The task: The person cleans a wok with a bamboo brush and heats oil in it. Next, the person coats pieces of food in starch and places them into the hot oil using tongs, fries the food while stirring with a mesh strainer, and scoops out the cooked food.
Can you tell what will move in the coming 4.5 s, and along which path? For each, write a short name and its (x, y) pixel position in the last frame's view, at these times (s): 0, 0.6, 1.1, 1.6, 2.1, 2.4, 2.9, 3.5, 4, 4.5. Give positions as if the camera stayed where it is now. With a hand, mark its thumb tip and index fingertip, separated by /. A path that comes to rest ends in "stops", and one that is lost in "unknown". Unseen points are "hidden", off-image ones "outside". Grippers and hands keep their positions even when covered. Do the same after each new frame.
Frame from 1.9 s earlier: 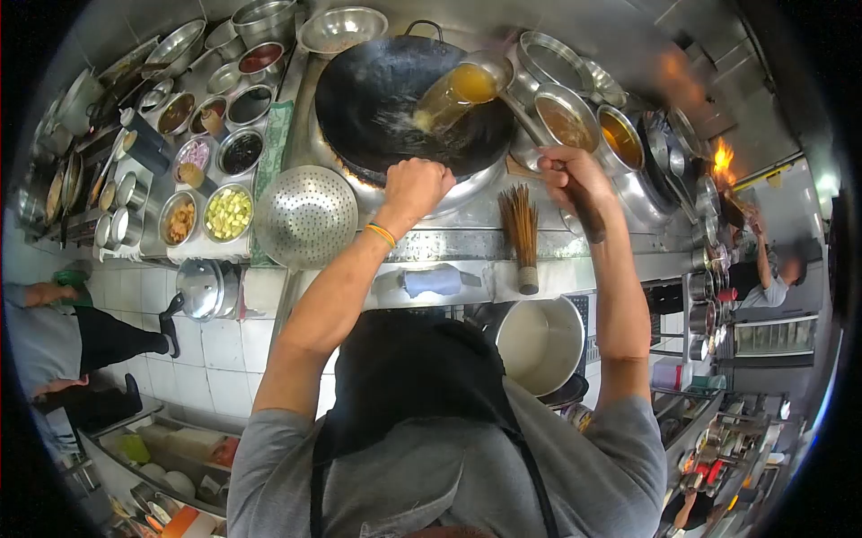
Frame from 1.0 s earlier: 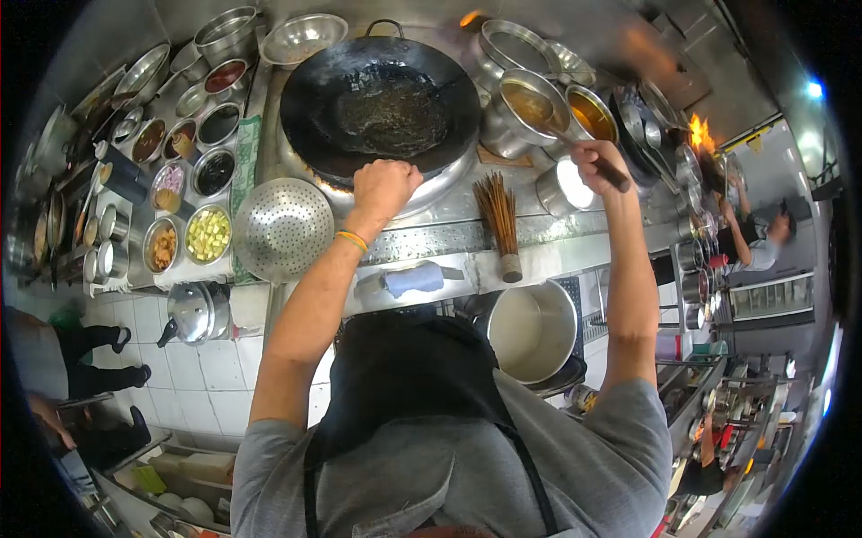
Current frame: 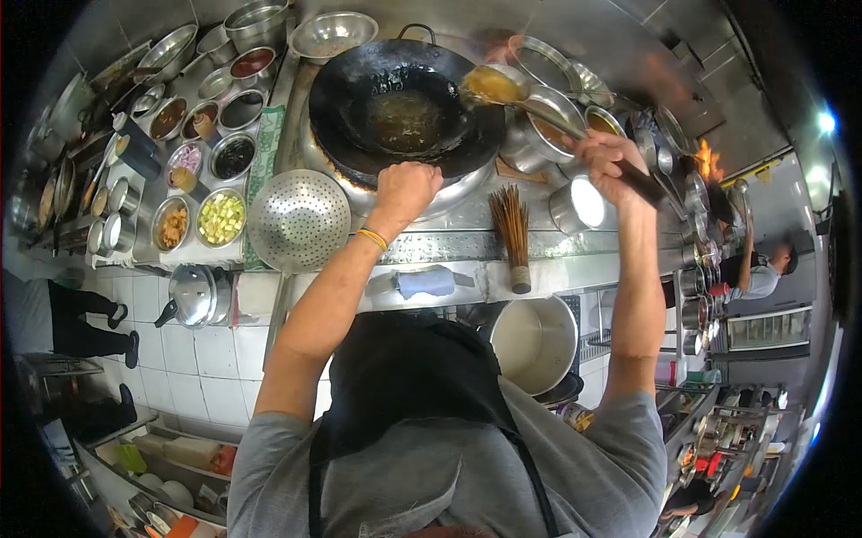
long-handled steel ladle: (552, 121) (563, 116) (579, 153) (592, 143) (555, 117) (505, 113) (584, 120) (589, 157) (593, 130) (508, 113)
right hand: (594, 131)/(567, 136) (572, 168)/(573, 149) (585, 177)/(584, 182) (626, 151)/(606, 154) (598, 127)/(573, 130) (528, 148)/(537, 153) (587, 169)/(586, 163) (609, 159)/(597, 160) (628, 141)/(606, 142) (532, 146)/(536, 154)

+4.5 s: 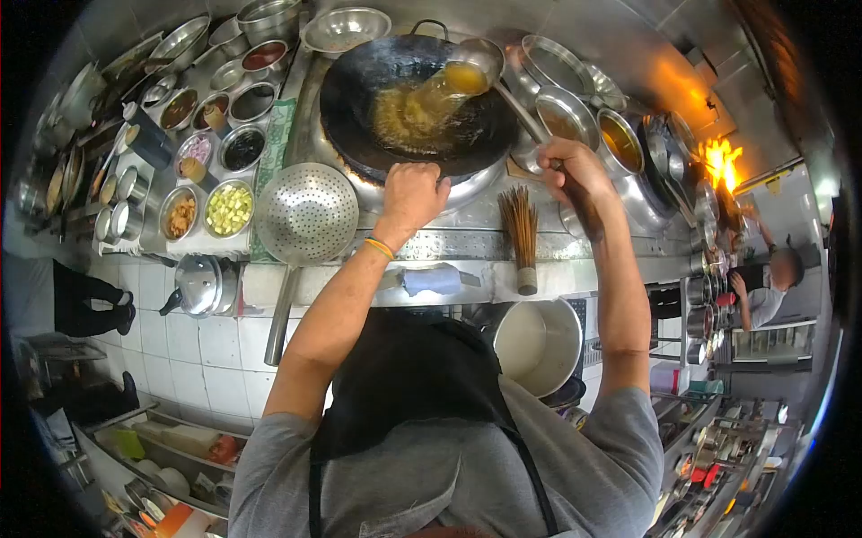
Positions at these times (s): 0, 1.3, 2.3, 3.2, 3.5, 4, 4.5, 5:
long-handled steel ladle: (519, 112) (547, 249) (546, 244) (544, 266) stops
left hand: (448, 180)/(432, 182) (454, 184)/(437, 188) (457, 182)/(441, 187) (451, 210)/(451, 174) (443, 222)/(442, 181) (508, 294)/(520, 266) (548, 398)/(556, 383) (542, 427)/(550, 417)
right hand: (542, 146)/(546, 154) (538, 298)/(546, 290) (550, 287)/(557, 272) (480, 392)/(491, 387) (465, 416)/(473, 411) (491, 445)/(499, 440) (583, 519)/(592, 526) (572, 530)/(567, 537)

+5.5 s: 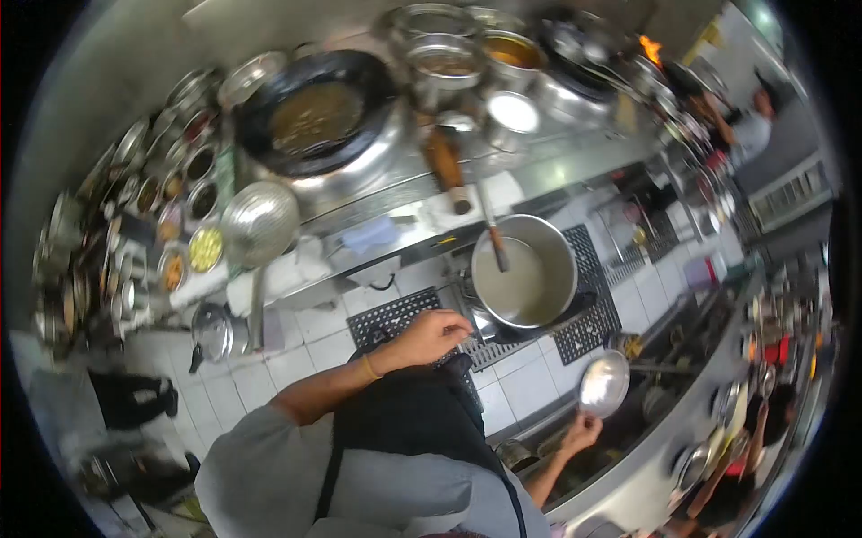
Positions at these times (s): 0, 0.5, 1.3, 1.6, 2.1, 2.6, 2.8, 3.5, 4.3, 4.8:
steel bowl of starch: (603, 383) (351, 265) (267, 238) (276, 221) (272, 191) (247, 182) (244, 180) (214, 181) (211, 179) (214, 191)
metal tongs: hidden hidden hidden hidden hidden (449, 191) (412, 121) (248, 173) (223, 162) (283, 94)
pale yellow food piece: hidden (281, 241) (281, 241) (281, 241) (281, 241) (281, 241) (281, 241) (230, 185) (261, 119) (261, 119)
pale yellow food piece: hidden (261, 226) (261, 226) (261, 226) (261, 226) (261, 226) (261, 226) (261, 226) (261, 226) (270, 106)
left hand: (464, 335)/(466, 331) (319, 285)/(321, 281) (243, 273)/(238, 276) (252, 262)/(249, 262) (248, 232)/(247, 231) (234, 224)/(230, 226) (236, 222)/(233, 227) (225, 217)/(223, 222) (221, 213)/(220, 217) (223, 223)/(223, 226)
right hand: (582, 413)/(588, 415) (394, 311)/(386, 292) (451, 275)/(454, 279) (448, 276)/(451, 277) (458, 280)/(460, 280) (482, 211)/(490, 211) (411, 186)/(422, 172) (281, 162)/(266, 147) (247, 153)/(240, 139) (300, 91)/(305, 79)

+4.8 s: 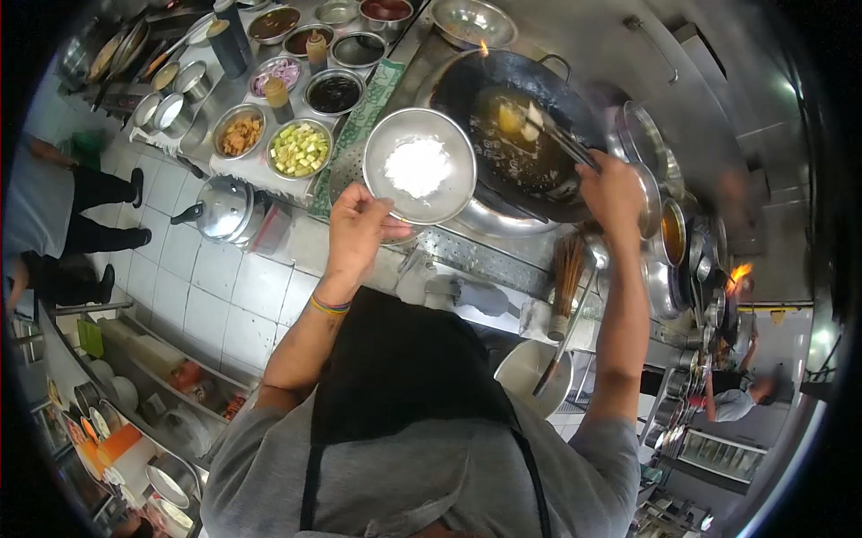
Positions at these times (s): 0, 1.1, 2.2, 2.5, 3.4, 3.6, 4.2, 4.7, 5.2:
steel bowl of starch: (419, 165) (431, 171) (419, 156) (416, 149) (415, 150) (433, 154) (438, 154) (409, 144) (409, 138)
metal tongs: (563, 140) (487, 188) (573, 160) (565, 145) (561, 161) (506, 177) (489, 172) (547, 139) (506, 172)
pale yellow food piece: (532, 124) (532, 155) (532, 155) (532, 155) (532, 155) (532, 155) (532, 155) hidden hidden
white starch-coated food strip: hidden hidden (544, 144) (528, 134) hidden hidden hidden hidden hidden
left hand: (387, 198)/(384, 200) (393, 203)/(387, 206) (384, 184)/(377, 185) (382, 179)/(375, 183) (381, 180)/(377, 182) (396, 184)/(387, 188) (400, 182)/(394, 184) (377, 174)/(370, 177) (374, 171)/(367, 175)
right hand: (584, 167)/(592, 155) (537, 227)/(538, 206) (590, 185)/(598, 176) (585, 181)/(596, 161) (577, 190)/(587, 178) (536, 205)/(541, 181) (523, 205)/(528, 184) (572, 180)/(581, 166) (541, 202)/(546, 178)

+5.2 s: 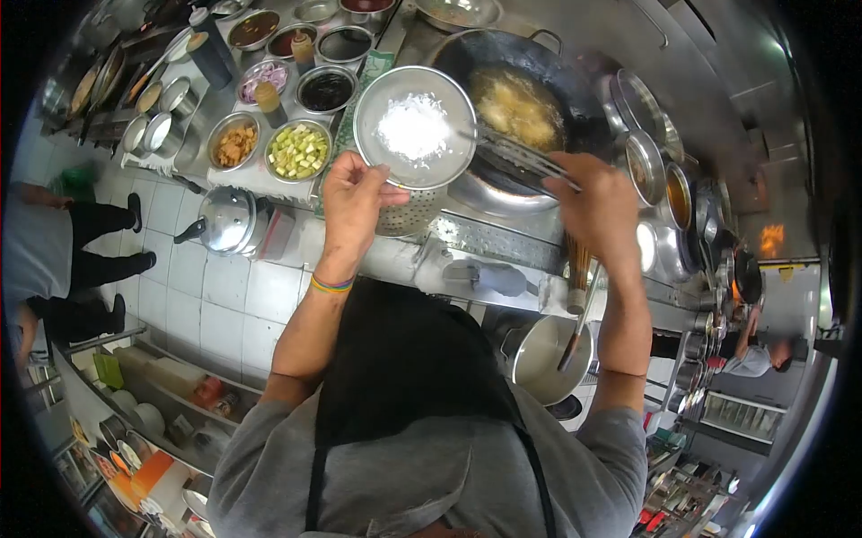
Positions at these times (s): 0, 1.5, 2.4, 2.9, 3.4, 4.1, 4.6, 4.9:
steel bowl of starch: (415, 128) (445, 122) (419, 135) (426, 137) (436, 129) (500, 178) (573, 413) (589, 526)
metal tongs: (519, 153) (524, 150) (589, 110) (603, 126) (620, 163) (587, 200) (571, 375) (554, 463)
white starch-coated food strip: hidden (459, 121) (550, 96) hidden hidden hidden hidden hidden
left hand: (383, 165)/(376, 170) (404, 159)/(395, 164) (376, 171)/(367, 176) (371, 176)/(365, 178) (377, 177)/(380, 168) (393, 203)/(385, 204) (504, 344)/(502, 338) (532, 435)/(532, 430)
right hand: (556, 180)/(559, 156) (564, 187)/(566, 164) (605, 135)/(614, 127) (615, 150)/(626, 143) (617, 197)/(626, 191) (583, 233)/(596, 226) (555, 400)/(545, 398) (534, 468)/(535, 462)

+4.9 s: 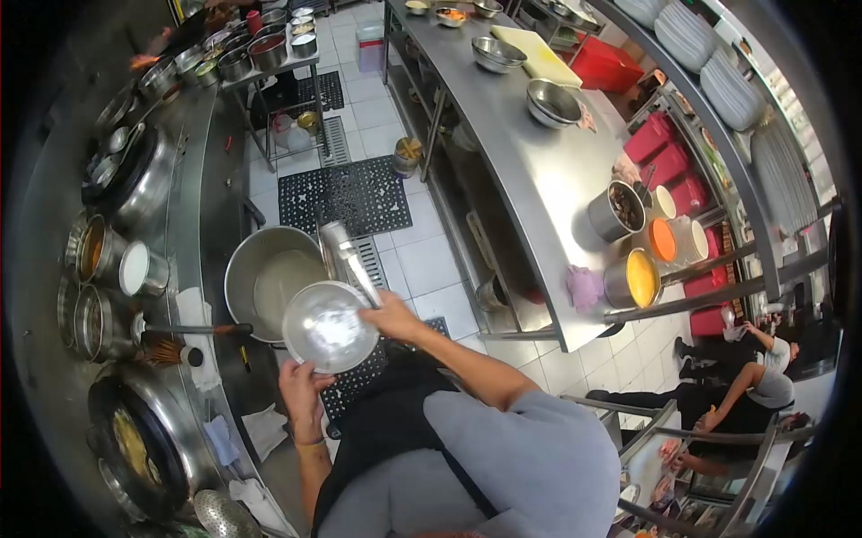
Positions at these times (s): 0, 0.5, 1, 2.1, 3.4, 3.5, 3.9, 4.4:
steel bowl of starch: (330, 327) (543, 181) (532, 227) hidden hidden hidden hidden hidden
metal tongs: (354, 266) (323, 275) (294, 283) (204, 390) stops
fine mesh strainer: (63, 316) (63, 316) (63, 316) (63, 316) (64, 316) (63, 318) (45, 317) (38, 234)
left hand: (309, 361)/(307, 359) (339, 353)/(341, 352) (276, 436)/(276, 431) (235, 529)/(229, 526) outside outside outside outside
right hand: (361, 312)/(358, 305) (566, 200)/(560, 206) (321, 308)/(323, 295) (218, 345)/(201, 321) (62, 295)/(62, 303) (58, 298)/(58, 297) (40, 296)/(38, 288) (51, 243)/(47, 238)

